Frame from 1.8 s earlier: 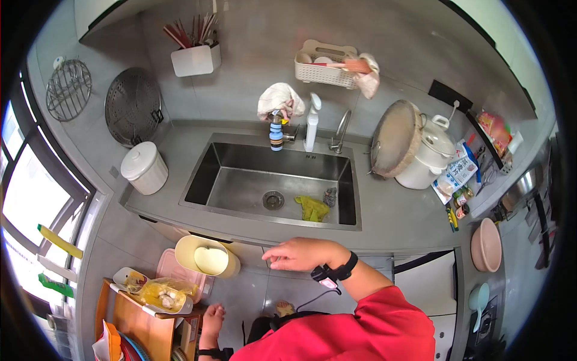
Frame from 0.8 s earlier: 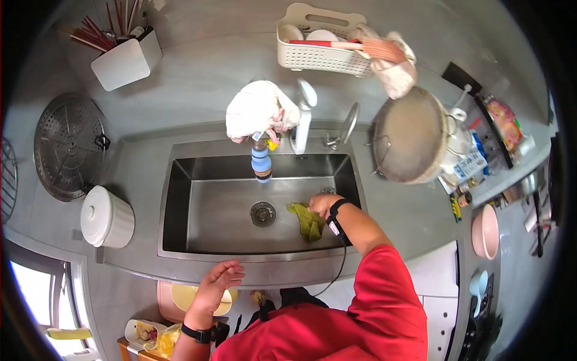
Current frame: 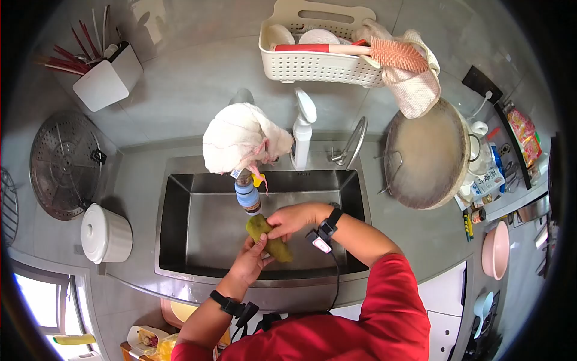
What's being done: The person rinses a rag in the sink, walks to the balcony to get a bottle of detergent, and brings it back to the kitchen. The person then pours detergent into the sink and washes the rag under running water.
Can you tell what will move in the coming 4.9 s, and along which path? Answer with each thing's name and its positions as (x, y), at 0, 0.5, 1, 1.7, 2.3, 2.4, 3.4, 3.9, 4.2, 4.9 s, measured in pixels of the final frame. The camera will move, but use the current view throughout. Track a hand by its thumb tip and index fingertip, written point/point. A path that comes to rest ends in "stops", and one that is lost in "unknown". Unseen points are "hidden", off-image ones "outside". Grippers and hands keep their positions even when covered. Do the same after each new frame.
green rag: (268, 237) (269, 236) (269, 238) (265, 229) (264, 240) (262, 241) (262, 242) (268, 235) (257, 256) (268, 240)
left hand: (262, 236)/(266, 231) (256, 220)/(264, 220) (253, 222)/(265, 221) (244, 219)/(254, 215) (253, 228)/(264, 225) (250, 226)/(262, 221) (255, 229)/(263, 224) (249, 235)/(258, 234) (243, 237)/(259, 237) (277, 234)/(281, 230)
right hand: (268, 237)/(271, 240) (274, 162)/(270, 153) (267, 165)/(268, 152) (266, 218)/(270, 219) (262, 223)/(264, 218) (262, 222)/(266, 218) (265, 227)/(272, 226) (270, 214)/(273, 216) (251, 260)/(250, 253) (267, 215)/(263, 217)

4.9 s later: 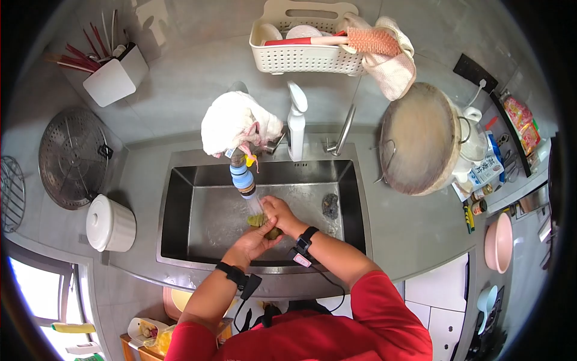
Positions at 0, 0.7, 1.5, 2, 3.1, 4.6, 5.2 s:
green rag: (264, 226) (265, 220) (275, 225) (284, 218) (278, 214) (209, 216) (214, 248)
left hand: (272, 218)/(276, 216) (273, 222)/(273, 220) (267, 223)/(281, 224) (288, 232)/(287, 238) (287, 240)/(283, 246) (172, 228)/(185, 215) (201, 249)/(197, 245)
right hand: (263, 202)/(260, 204) (269, 145)/(284, 135) (281, 210)/(267, 201) (269, 217)/(263, 218) (254, 215)/(251, 213) (279, 227)/(271, 221) (274, 233)/(269, 224)

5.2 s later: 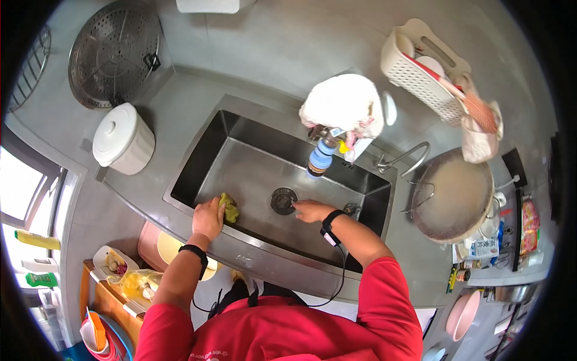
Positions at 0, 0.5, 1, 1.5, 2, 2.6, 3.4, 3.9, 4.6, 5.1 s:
left hand: (223, 206)/(219, 201) (223, 204)/(218, 199) (223, 205)/(218, 199) (226, 207)/(220, 195) (228, 206)/(220, 191) (208, 312)/(202, 306) outside outside outside outside
right hand: (296, 218)/(293, 207) (289, 210)/(284, 201) (287, 211)/(288, 207) (309, 209)/(312, 206) (312, 200)/(313, 189) (274, 253)/(266, 238) outside outside outside outside

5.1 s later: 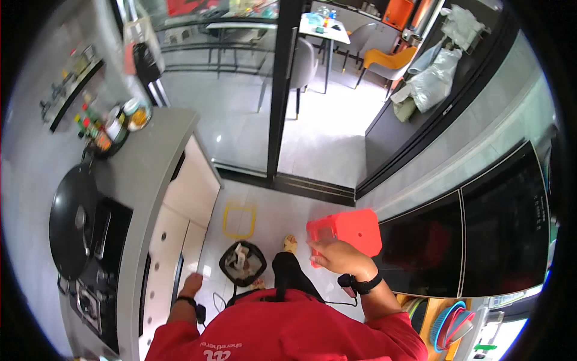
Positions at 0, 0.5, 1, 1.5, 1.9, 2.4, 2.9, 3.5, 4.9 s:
left hand: (199, 277)/(200, 280) (223, 211)/(222, 214) (289, 151)/(285, 155) (323, 109)/(320, 112) (310, 94)/(307, 98) (322, 73)/(321, 75) (341, 62)/(339, 64) (375, 54)/(374, 55) (436, 64)/(435, 66)
right hand: (312, 258)/(309, 243) (351, 168)/(348, 157) (378, 138)/(376, 132) (374, 85)/(374, 82) (375, 67)/(374, 66) (370, 47)/(368, 45) (379, 39)/(379, 40) (402, 49)/(403, 51) (448, 76)/(448, 77)

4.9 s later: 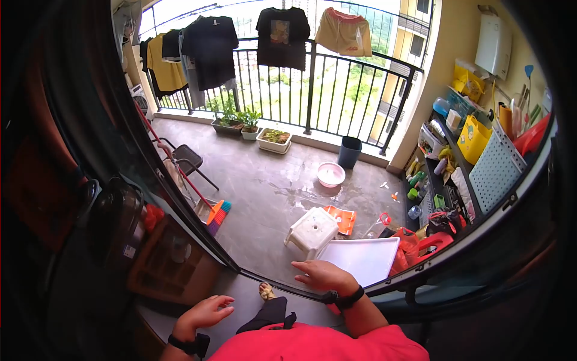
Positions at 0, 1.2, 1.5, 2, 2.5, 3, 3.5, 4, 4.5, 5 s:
left hand: (233, 311)/(233, 302) (225, 188)/(224, 192) (219, 194)/(218, 197) (211, 186)/(211, 190) (209, 172)/(209, 177) (196, 151)/(194, 156) (185, 152)/(187, 155) (189, 157)/(191, 160) (165, 126)/(165, 130) (146, 117)/(145, 121)
right hand: (296, 279)/(295, 265) (254, 136)/(256, 135) (246, 122)/(245, 122) (232, 108)/(231, 108) (221, 94)/(218, 96) (210, 91)/(207, 93) (177, 93)/(171, 95) (162, 95)/(156, 98) (154, 90)/(149, 93) (137, 91)/(133, 90)

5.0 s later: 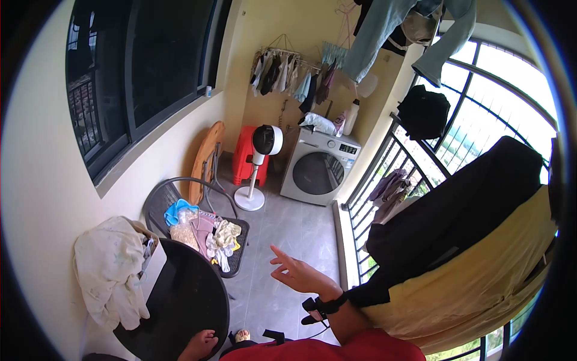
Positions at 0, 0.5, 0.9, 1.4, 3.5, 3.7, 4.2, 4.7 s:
white detergent bottle with black cap: (350, 118) (350, 118) (350, 118) (350, 118) (356, 127) (342, 134) (331, 168) (329, 195)
left hand: (217, 340)/(213, 334) (251, 283)/(248, 278) (283, 219)/(276, 218) (289, 172)/(285, 173) (305, 175)/(302, 176) (305, 171)/(301, 173) (330, 163)/(325, 162) (344, 204)/(334, 197)
right hand: (275, 276)/(273, 246) (331, 196)/(335, 180) (349, 164)/(350, 156) (348, 133)/(351, 129) (360, 128)/(360, 129) (351, 134)/(350, 135) (344, 161)/(338, 163) (335, 184)/(326, 187)

